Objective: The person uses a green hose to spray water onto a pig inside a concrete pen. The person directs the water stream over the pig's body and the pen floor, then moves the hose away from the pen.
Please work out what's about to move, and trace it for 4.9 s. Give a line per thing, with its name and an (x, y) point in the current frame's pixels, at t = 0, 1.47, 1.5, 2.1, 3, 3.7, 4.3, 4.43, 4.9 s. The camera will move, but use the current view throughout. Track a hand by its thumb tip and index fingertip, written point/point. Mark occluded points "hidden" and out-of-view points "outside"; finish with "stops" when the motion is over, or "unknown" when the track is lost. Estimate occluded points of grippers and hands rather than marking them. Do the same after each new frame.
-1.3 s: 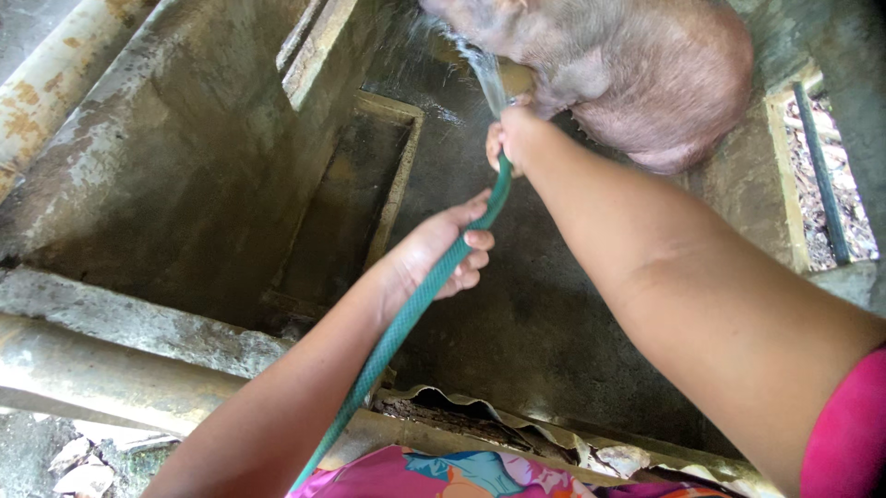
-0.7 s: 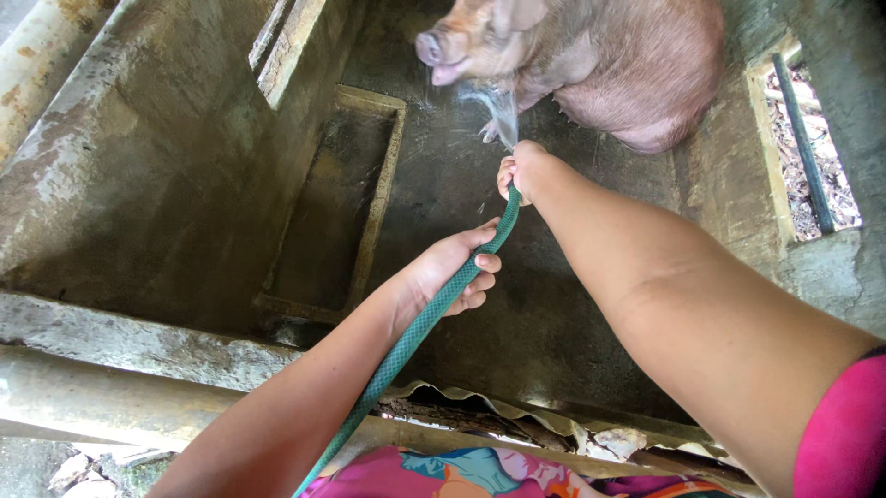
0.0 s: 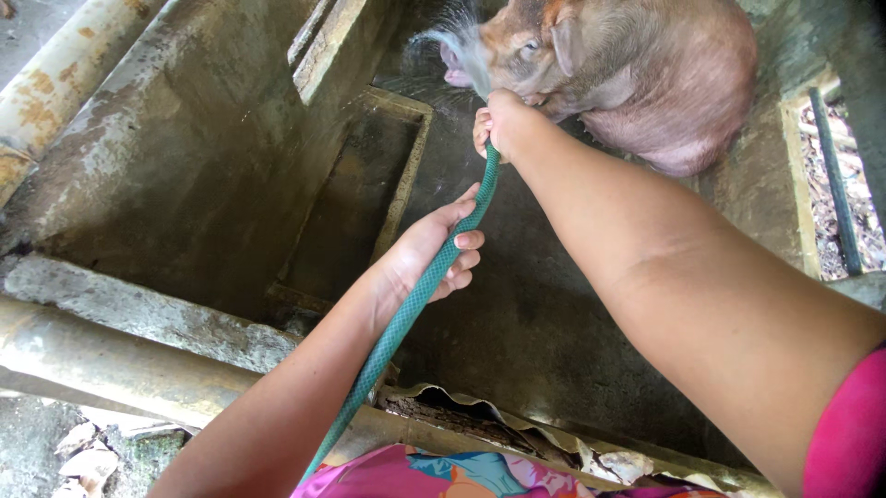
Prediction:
green garden hose: (422, 290) (443, 297) (444, 297) (421, 265) (459, 241) (529, 271) (491, 244) (460, 235) (417, 230)
left hand: (472, 203)/(483, 183) (488, 216)/(497, 197) (488, 216)/(496, 196) (470, 172)/(484, 150) (556, 134)/(574, 112) (665, 212)/(691, 207) (596, 142)/(615, 120) (548, 128)/(568, 105) (480, 122)/(499, 100)
right hand: (492, 93)/(493, 110) (495, 112)/(499, 127) (495, 112)/(498, 127) (501, 48)/(495, 64) outside/(608, 14) (776, 138)/(758, 145) outside/(663, 23) outside outside

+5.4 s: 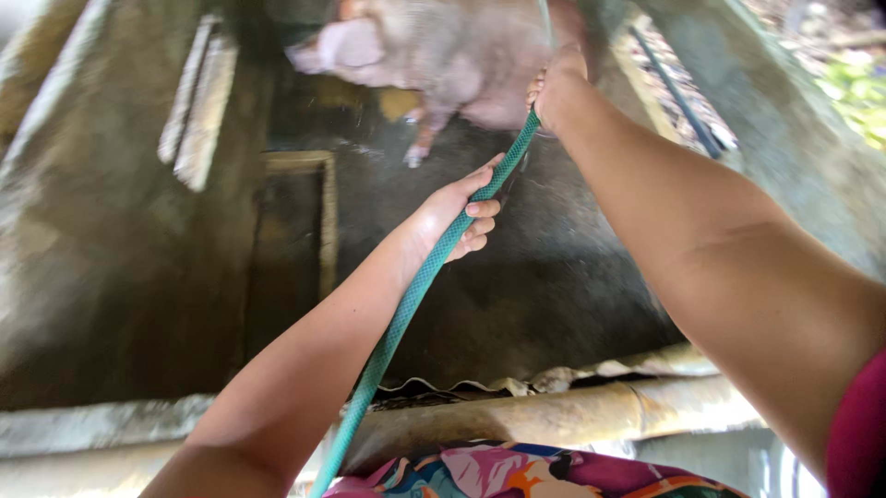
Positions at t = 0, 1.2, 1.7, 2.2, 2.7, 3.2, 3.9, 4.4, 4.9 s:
green garden hose: (426, 275) (496, 293) (491, 302) (464, 263) (445, 265) (401, 266) (403, 275) (404, 280) (403, 283)
left hand: (491, 170)/(510, 155) (597, 212)/(611, 211) (589, 229)/(606, 231) (559, 175)/(572, 164) (517, 162)/(533, 148) (451, 152)/(466, 132) (459, 164)/(477, 147) (460, 170)/(479, 155) (456, 173)/(474, 156)
right hand: (576, 36)/(554, 64) (654, 145)/(644, 150) (643, 179)/(634, 182) (633, 82)/(622, 95) (578, 50)/(572, 67) (496, 36)/(490, 47) (525, 48)/(513, 67) (532, 54)/(516, 75) (523, 54)/(508, 76)

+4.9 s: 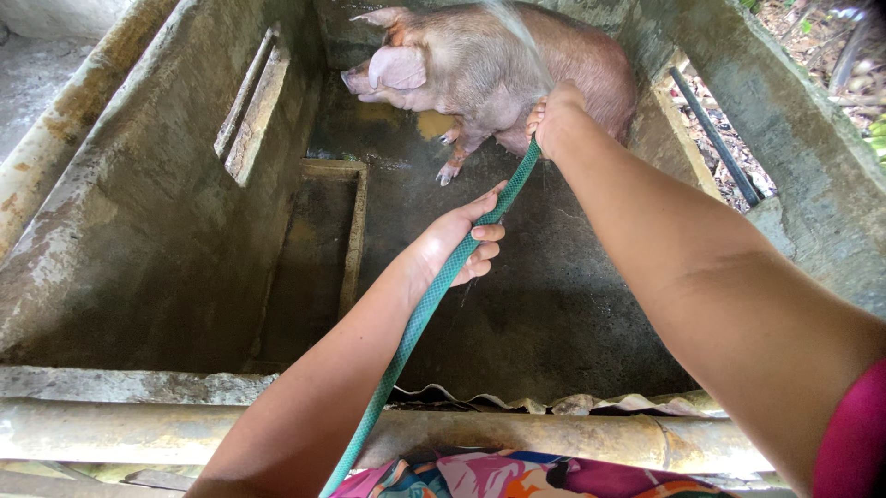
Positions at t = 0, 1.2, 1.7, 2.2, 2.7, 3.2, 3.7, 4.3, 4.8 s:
green garden hose: (431, 297) (374, 294) (359, 335) (378, 343) (427, 357) (420, 417) (415, 434) (426, 391) (450, 404)
left hand: (495, 196)/(514, 181) (393, 207)/(412, 186) (366, 253)/(383, 233) (397, 268)/(413, 251) (459, 293)/(478, 286) (450, 355)/(464, 348) (444, 371)/(451, 356) (462, 326)/(468, 314) (496, 367)/(507, 362)
right hand: (571, 81)/(554, 102) (439, 85)/(433, 96) (395, 144)/(393, 153) (443, 160)/(435, 179) (511, 220)/(509, 226) (489, 285)/(487, 290) (472, 287)/(473, 299) (502, 251)/(499, 262) (550, 330)/(549, 336)

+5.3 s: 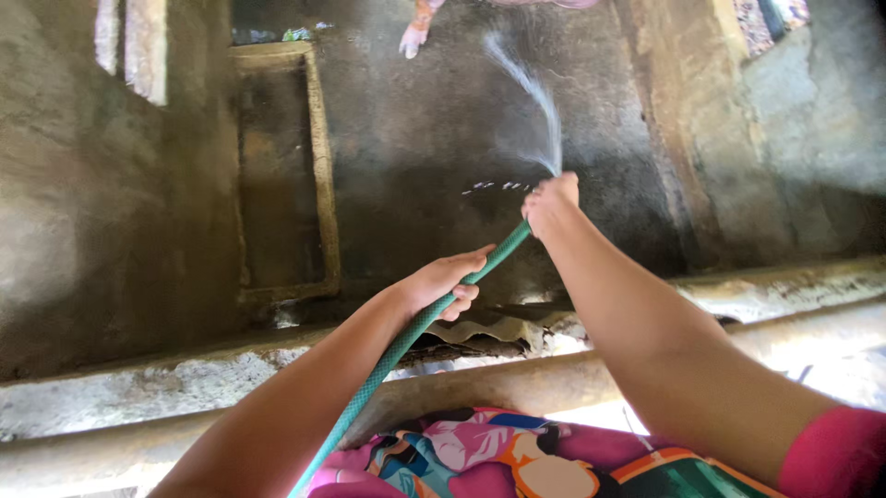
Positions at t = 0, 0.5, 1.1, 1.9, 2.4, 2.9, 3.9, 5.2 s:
green garden hose: (422, 321) (435, 315) (438, 320) (431, 305) (433, 308) (432, 311) (443, 310) (445, 310)
left hand: (483, 258)/(497, 249) (505, 260)/(517, 252) (504, 274)/(515, 267) (486, 245)/(500, 238) (488, 250)/(505, 239) (486, 253)/(502, 245) (497, 264)/(513, 258) (496, 263)/(514, 255)
right hand: (554, 179)/(551, 190) (589, 185)/(583, 196) (579, 212)/(574, 222) (579, 160)/(567, 176) (576, 162)/(566, 176) (574, 166)/(562, 180) (597, 187)/(586, 205) (594, 178)/(582, 197)

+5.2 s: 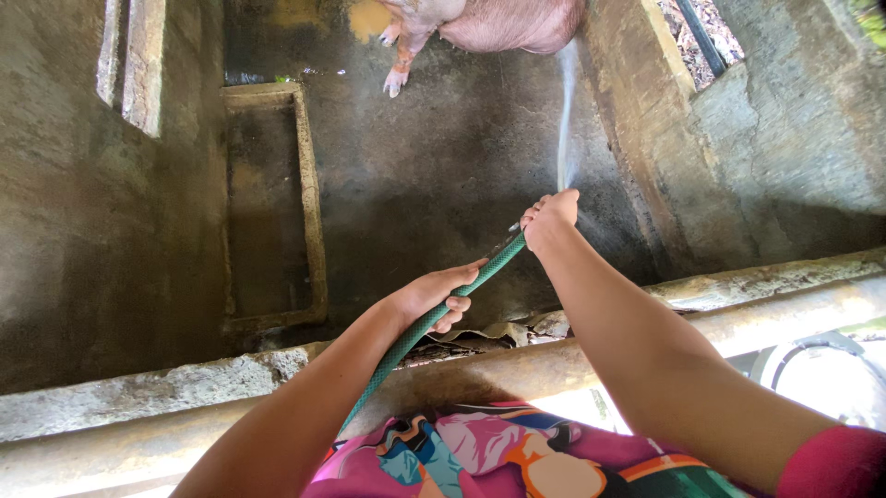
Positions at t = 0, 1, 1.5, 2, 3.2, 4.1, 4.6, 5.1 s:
green garden hose: (429, 320) (430, 315) (427, 315) (415, 307) (420, 313) (440, 323) stops
left hand: (475, 270)/(493, 264) (467, 270)/(484, 265) (464, 265)/(482, 258) (445, 257)/(462, 246) (451, 264)/(468, 255) (491, 274)/(505, 270) stops
right hand: (567, 194)/(556, 210) (563, 194)/(546, 213) (541, 187)/(533, 199) (523, 169)/(513, 184) (520, 181)/(511, 189) (586, 209)/(571, 221) (587, 203)/(573, 219) (582, 198)/(568, 212)

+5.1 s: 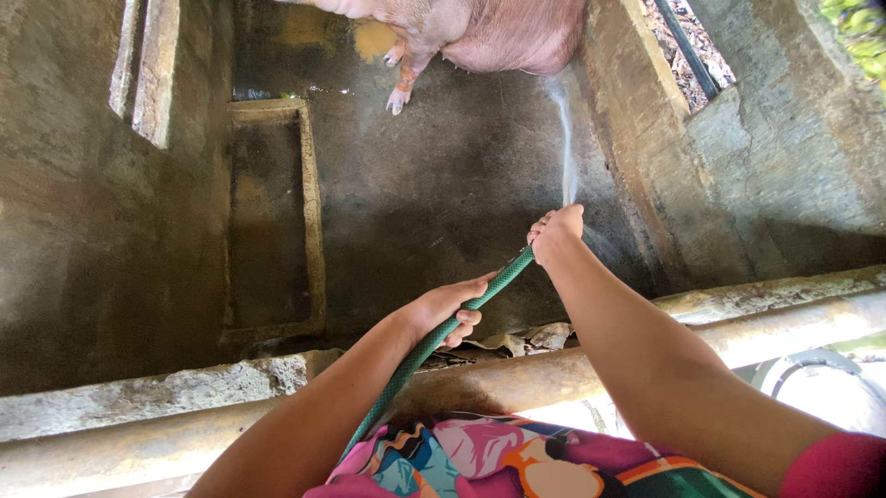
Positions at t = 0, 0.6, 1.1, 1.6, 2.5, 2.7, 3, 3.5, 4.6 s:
green garden hose: (433, 336) (437, 340) (436, 341) (437, 340) (450, 348) (450, 352) (444, 346) (425, 301) (424, 323)
left hand: (484, 281)/(501, 275) (487, 286)/(505, 281) (485, 285)/(500, 279) (485, 286)/(499, 280) (499, 304)/(513, 298) (494, 318)/(507, 306) (490, 313)/(499, 303) (486, 232)/(504, 229) (474, 254)/(489, 249)
right hand: (574, 208)/(560, 221) (568, 220)/(557, 230) (566, 212)/(558, 225) (572, 212)/(563, 228) (590, 232)/(577, 248) (580, 252)/(567, 265) (571, 248)/(558, 259) (585, 160)/(565, 178) (550, 180)/(542, 194)

